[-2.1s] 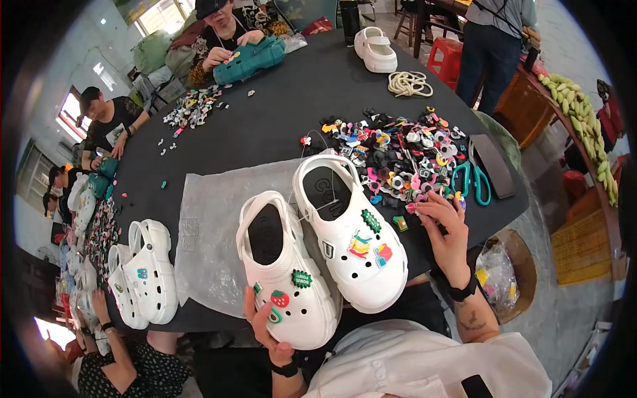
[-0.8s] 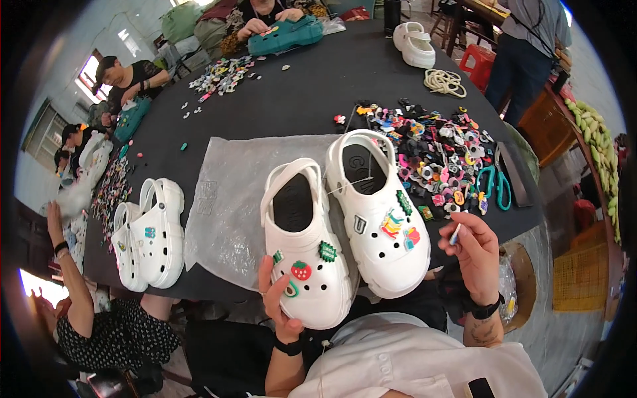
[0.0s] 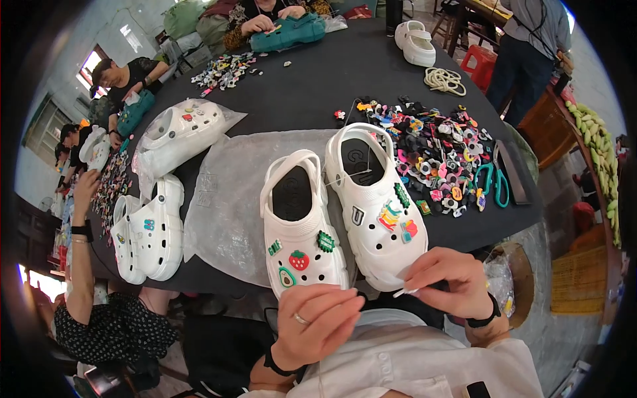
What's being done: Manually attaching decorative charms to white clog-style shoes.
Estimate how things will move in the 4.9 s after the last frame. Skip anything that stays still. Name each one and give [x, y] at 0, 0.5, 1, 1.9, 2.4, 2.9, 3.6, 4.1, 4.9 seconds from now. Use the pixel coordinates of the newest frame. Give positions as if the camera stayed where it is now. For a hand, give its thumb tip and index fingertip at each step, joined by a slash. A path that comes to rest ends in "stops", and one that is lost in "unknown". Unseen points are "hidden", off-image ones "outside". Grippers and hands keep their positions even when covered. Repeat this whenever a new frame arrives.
white clog with rainbow and letter charms: [378, 207] [378, 207] [372, 213] [381, 212] [386, 211] [392, 210] [399, 209] [406, 210] [375, 233]
blue palm tree charm: [406, 292] [371, 296] [358, 258] [357, 254] [366, 249] [358, 254] [359, 253] [378, 248] [379, 249]
left hand: [350, 310]/[356, 299] [367, 305]/[368, 286] [356, 256]/[348, 248] [351, 244]/[342, 244] [358, 242]/[353, 243] [351, 248]/[346, 251] [350, 254]/[330, 224] [356, 247]/[364, 159] [278, 234]/[271, 197]
right hand: [416, 293]/[408, 277] [403, 275]/[408, 255] [411, 227]/[413, 207] unknown

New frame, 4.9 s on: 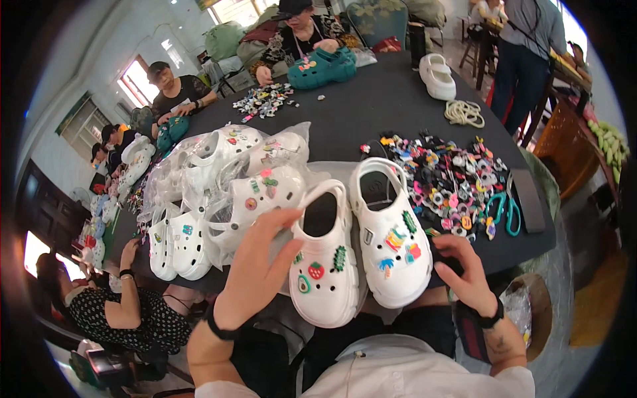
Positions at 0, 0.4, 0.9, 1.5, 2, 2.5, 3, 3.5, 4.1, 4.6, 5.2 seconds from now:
white clog with strawberry and avocado charms: [323, 257] [323, 257] [331, 257] [331, 247] [322, 246] [310, 245] stops
translucent plastic bag: [328, 174] [328, 174] [288, 263] [186, 251] [301, 268] [325, 285] [389, 302] [274, 266] [359, 330] [368, 254] [342, 320]
left hand: [301, 246]/[298, 215] [293, 288]/[278, 262] [287, 264]/[284, 250] [223, 250]/[233, 264] outside/[333, 388] [383, 380]/[385, 366] [395, 351]/[381, 304] [253, 290]/[245, 266] [361, 347]/[365, 316] [369, 364]/[322, 339] [365, 341]/[333, 308]
right hand: [437, 268]/[440, 243] [404, 250]/[388, 209] [368, 270]/[357, 230] [369, 251]/[363, 228] [380, 362]/[353, 268] [438, 314]/[418, 295] [396, 346]/[370, 324] [397, 341]/[377, 320] [378, 345]/[360, 300] [402, 281]/[400, 243] [374, 335]/[361, 328]

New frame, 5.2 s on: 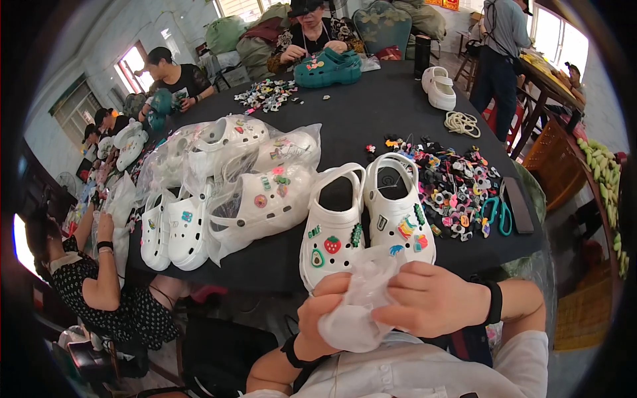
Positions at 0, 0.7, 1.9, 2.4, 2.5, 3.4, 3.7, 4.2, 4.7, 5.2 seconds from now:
white clog with strawberry and avocado charms: [332, 229] [332, 229] [332, 238] [332, 236] [332, 236] [331, 236] [331, 237] [334, 235] [333, 235] [335, 247]
translucent plastic bag: [360, 303] [355, 313] [343, 198] [340, 189] [339, 189] [331, 199] [331, 200] [334, 198] [331, 197] [329, 204]
left hand: [375, 327]/[348, 294] [363, 328]/[367, 296] [355, 285]/[334, 251] [355, 286]/[334, 252] [356, 286]/[334, 251] [351, 288]/[331, 255] [353, 290]/[331, 255] [355, 291]/[334, 255] [353, 287]/[332, 254] [348, 289]/[323, 253]
right hand: [392, 316]/[382, 308] [374, 343]/[354, 306] [355, 201]/[336, 208] [360, 201]/[344, 163] [359, 211]/[335, 165] [334, 259]/[353, 228] [339, 241]/[340, 204] [348, 203]/[340, 179] [325, 221]/[345, 209] [323, 256]/[354, 228]

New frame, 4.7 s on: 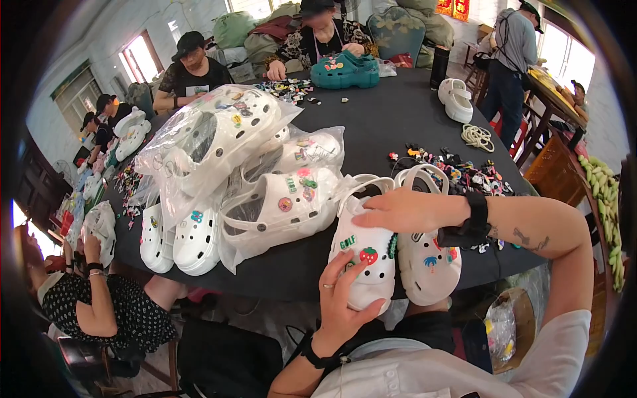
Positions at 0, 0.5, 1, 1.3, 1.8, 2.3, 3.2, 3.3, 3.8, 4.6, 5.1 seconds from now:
white clog with strawberry and avocado charms: [363, 245] [364, 257] [374, 238] [379, 243] [372, 259] [203, 206] [111, 241] [115, 232] stops
white clog with rainbow and letter charms: [429, 249] [429, 249] [429, 249] [429, 249] [433, 242] [261, 276] [134, 224] [136, 222] [131, 235] stops
left hand: [379, 298]/[362, 265] [374, 300]/[351, 263] [391, 294]/[371, 254] [401, 264]/[395, 212] [410, 247]/[416, 215] [194, 293]/[184, 278] [112, 228]/[114, 226] [121, 226]/[123, 216] [219, 320]/[219, 320] [324, 364]/[323, 355] [329, 355]/[326, 345]
right hand: [359, 231]/[373, 217] [354, 267]/[380, 237] [467, 249]/[467, 226] [457, 248]/[456, 235] [461, 239]/[455, 234] [459, 239]/[455, 233] [460, 245]/[460, 243] [459, 244]/[459, 240] [450, 250]/[451, 245] [450, 244]/[450, 238] [448, 245]/[448, 239]

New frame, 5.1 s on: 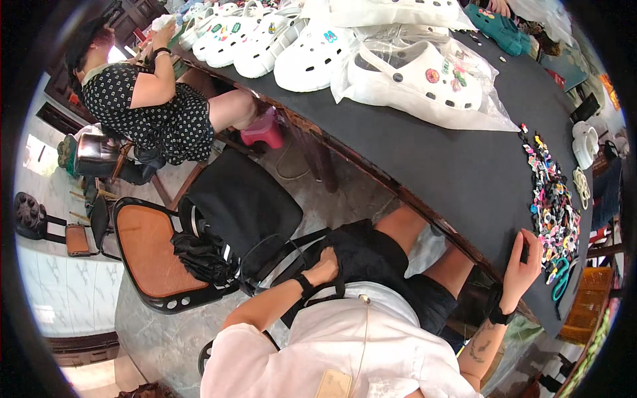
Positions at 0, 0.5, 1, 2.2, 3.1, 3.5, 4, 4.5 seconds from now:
white tissue: hidden hidden hidden [323, 259] [451, 254] [500, 246] hidden hidden
left hand: [338, 258]/[342, 248] [349, 248]/[351, 242] [347, 248]/[350, 242] [316, 268]/[318, 266] [438, 257]/[446, 235] [455, 232]/[475, 217] unknown
right hand: [523, 236]/[526, 232] [520, 238]/[521, 239] [517, 239]/[519, 240] [519, 239]/[521, 240] [475, 256]/[474, 250] [541, 265]/[536, 268] unknown

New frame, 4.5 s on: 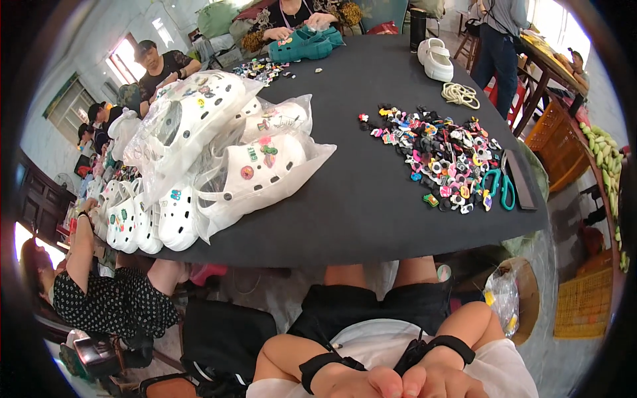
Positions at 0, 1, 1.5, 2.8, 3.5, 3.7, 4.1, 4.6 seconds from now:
white tissue: hidden [366, 257] [373, 272] [334, 260] [400, 369] [403, 366] [343, 396] [346, 299]
left hand: outside [310, 266]/[324, 222] [316, 279]/[355, 257] [231, 246]/[260, 186] [332, 316]/[358, 280] [339, 326]/[361, 290] [337, 307]/[352, 270] [330, 314]/[350, 290]
right hand: outside [438, 275]/[412, 239] [441, 259]/[423, 227] [491, 292]/[461, 254] [499, 276]/[470, 239] [498, 277]/[473, 237] [493, 276]/[473, 235] [490, 265]/[471, 231]

